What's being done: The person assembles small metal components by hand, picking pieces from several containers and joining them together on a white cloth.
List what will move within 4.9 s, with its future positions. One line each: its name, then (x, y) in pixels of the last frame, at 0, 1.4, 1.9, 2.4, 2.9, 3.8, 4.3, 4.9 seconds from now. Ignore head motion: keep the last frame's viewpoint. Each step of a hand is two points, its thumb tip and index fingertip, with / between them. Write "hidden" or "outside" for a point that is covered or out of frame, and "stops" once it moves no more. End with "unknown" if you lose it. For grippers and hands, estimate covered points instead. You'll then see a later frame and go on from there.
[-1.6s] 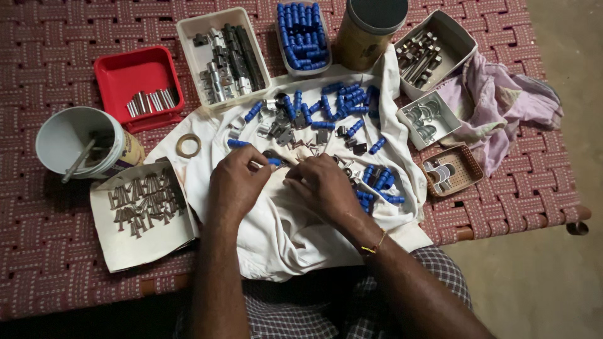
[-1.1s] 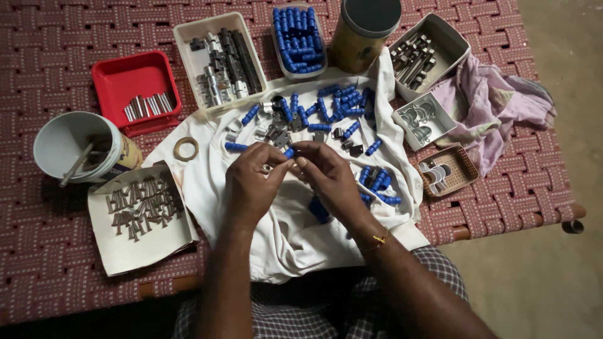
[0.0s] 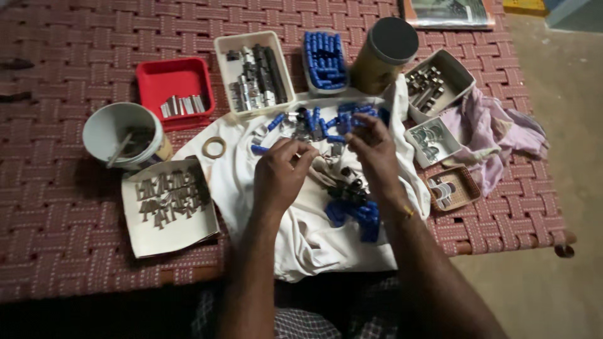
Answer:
left hand: (315, 153)/(309, 151) (309, 144)/(303, 144) (307, 144)/(299, 142) (296, 137)/(291, 139) (296, 139)/(290, 141) (316, 154)/(309, 153) (318, 156)/(311, 156) (332, 168)/(327, 140)
right hand: (348, 138)/(354, 120) (324, 57)/(324, 54) (336, 61)/(324, 54) (361, 95)/(354, 86) (366, 157)/(364, 150) (357, 169)/(339, 147) (355, 166)/(344, 146) (348, 162)/(336, 157)

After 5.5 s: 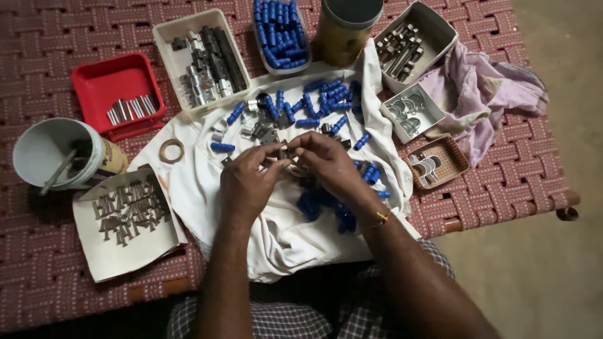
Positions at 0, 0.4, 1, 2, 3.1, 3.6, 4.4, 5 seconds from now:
small black metal clip: (285, 152) (289, 156) (286, 149) hidden (168, 35) (169, 46) stops
left hand: (285, 162)/(278, 146) (289, 167)/(285, 150) (283, 160)/(278, 146) (160, 51)/(155, 35) (166, 48)/(160, 38) (176, 52)/(165, 49) (239, 156)/(235, 155) (247, 161)/(238, 154)
right hand: (298, 152)/(291, 149) (298, 154)/(297, 149) (294, 146)/(295, 137) (279, 159)/(277, 151) (276, 159)/(274, 155) (292, 141)/(288, 138) (309, 128)/(304, 132) (298, 153)/(301, 150)

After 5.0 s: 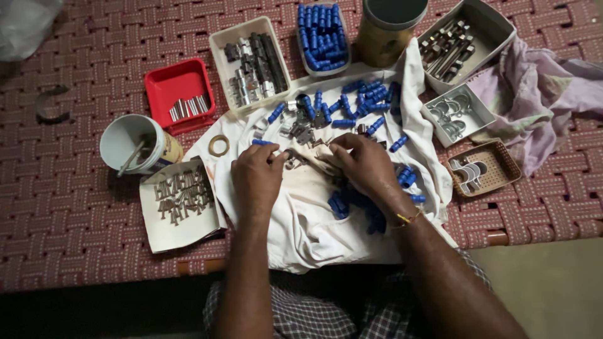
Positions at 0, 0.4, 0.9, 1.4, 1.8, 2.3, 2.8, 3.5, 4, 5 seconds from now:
small black ring cap: hidden hidden (313, 145) (309, 147) (316, 141) (365, 105) (392, 9) hidden hidden hidden
left hand: (284, 154)/(277, 147) (285, 157)/(278, 153) (298, 153)/(297, 140) (304, 155)/(303, 143) (300, 149)/(298, 136) (283, 140)/(284, 133) (281, 139)/(281, 132) (287, 139)/(287, 131) (287, 140)/(288, 134) (294, 142)/(295, 137)
right hand: (332, 148)/(337, 146) (364, 121)/(359, 122) (325, 147)/(321, 148) (315, 156)/(312, 156) (324, 144)/(321, 142) (370, 99)/(368, 97) (402, 4)/(402, 4) (384, 125)/(382, 117) (360, 139)/(366, 134) (341, 157)/(348, 150)

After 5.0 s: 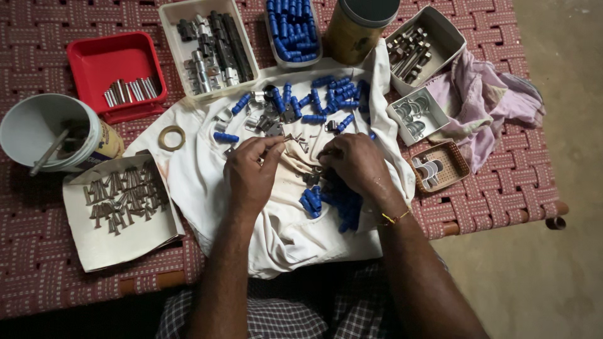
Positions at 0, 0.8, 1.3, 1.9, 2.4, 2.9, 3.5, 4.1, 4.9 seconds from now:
small black ring cap: (322, 155) (355, 97) (385, 13) hidden hidden hidden hidden hidden hidden
left hand: (281, 144)/(280, 139) (278, 140)/(276, 134) (274, 140)/(272, 134) (257, 136)/(254, 131) (255, 140)/(249, 136) (291, 165)/(285, 151) (287, 162)/(280, 161) (289, 165)/(282, 148) (288, 162)/(287, 148)
right hand: (322, 160)/(328, 153) (359, 95)/(356, 87) (393, 5)/(395, 5) (358, 135)/(351, 136) (331, 135)/(326, 131) (320, 147)/(318, 138) (290, 174)/(288, 137) (296, 158)/(304, 154) (295, 164)/(295, 156)

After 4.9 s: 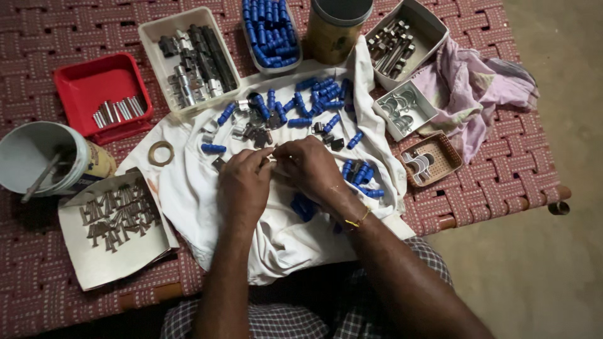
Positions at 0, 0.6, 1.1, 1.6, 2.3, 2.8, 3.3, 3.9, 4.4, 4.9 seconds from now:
small metal screw: (272, 154) (265, 152) (257, 149) (97, 199) hidden hidden hidden hidden hidden hidden
left hand: (273, 164)/(270, 150) (265, 156)/(260, 153) (256, 151)/(254, 149) (93, 199)/(86, 200) (110, 245)/(97, 248) (102, 233)/(85, 244) (200, 174)/(189, 192) (245, 171)/(244, 165) (253, 175)/(248, 169) (259, 165)/(257, 162)
right hand: (279, 166)/(278, 157) (275, 162)/(269, 149) (266, 168)/(258, 146) (261, 176)/(251, 156) (252, 179)/(242, 164) (257, 174)/(249, 160) (294, 144)/(287, 131) (289, 164)/(289, 158) (280, 177)/(284, 175) (266, 168)/(263, 159)

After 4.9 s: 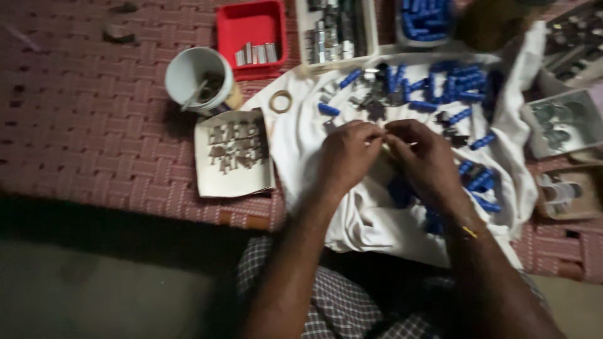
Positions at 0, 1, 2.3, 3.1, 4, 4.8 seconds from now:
small metal screw: (385, 135) (387, 130) (211, 161) (212, 149) hidden hidden
left hand: (382, 136)/(381, 133) (382, 132)/(381, 127) (201, 168)/(200, 167) (202, 150)/(203, 145) (205, 167)/(184, 152) (316, 130)/(309, 131)
right hand: (389, 141)/(388, 132) (389, 138)/(395, 123) (379, 141)/(388, 130) (400, 131)/(408, 122) (399, 132)/(407, 122) (401, 135)/(405, 131)

